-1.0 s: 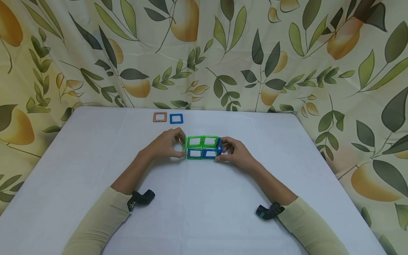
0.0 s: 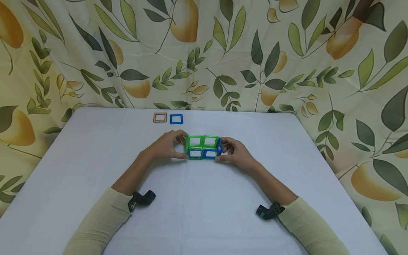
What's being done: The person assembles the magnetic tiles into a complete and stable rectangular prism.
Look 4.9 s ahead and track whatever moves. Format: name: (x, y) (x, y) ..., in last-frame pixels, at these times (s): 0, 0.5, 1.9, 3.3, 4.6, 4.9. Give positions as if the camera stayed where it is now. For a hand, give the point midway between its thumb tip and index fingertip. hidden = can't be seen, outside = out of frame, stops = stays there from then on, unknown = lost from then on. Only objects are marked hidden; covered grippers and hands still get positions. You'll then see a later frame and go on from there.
left hand: (195, 147) (196, 149) (185, 135) (167, 117) (169, 119) (174, 120)

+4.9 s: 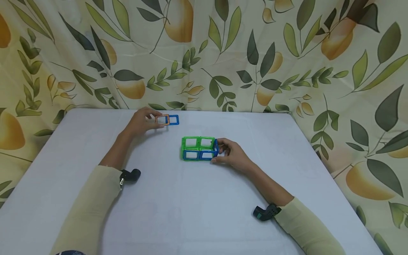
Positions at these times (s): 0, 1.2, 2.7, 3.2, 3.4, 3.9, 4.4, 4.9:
orange square magnetic tile: (163, 120) (180, 131) (193, 142) stops
left hand: (169, 121) (187, 131) (200, 144) (200, 143) (200, 144) (199, 137) (187, 125) (182, 120)

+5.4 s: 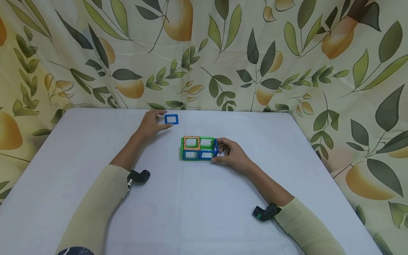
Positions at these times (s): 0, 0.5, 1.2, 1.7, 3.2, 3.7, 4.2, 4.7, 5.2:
blue square magnetic tile: (171, 119) (171, 119) (172, 120) (173, 120) (197, 123) (204, 130) (207, 135) (208, 140) (210, 142)
left hand: (176, 119) (177, 119) (178, 119) (179, 120) (204, 123) (210, 130) (212, 135) (215, 139) (215, 142)

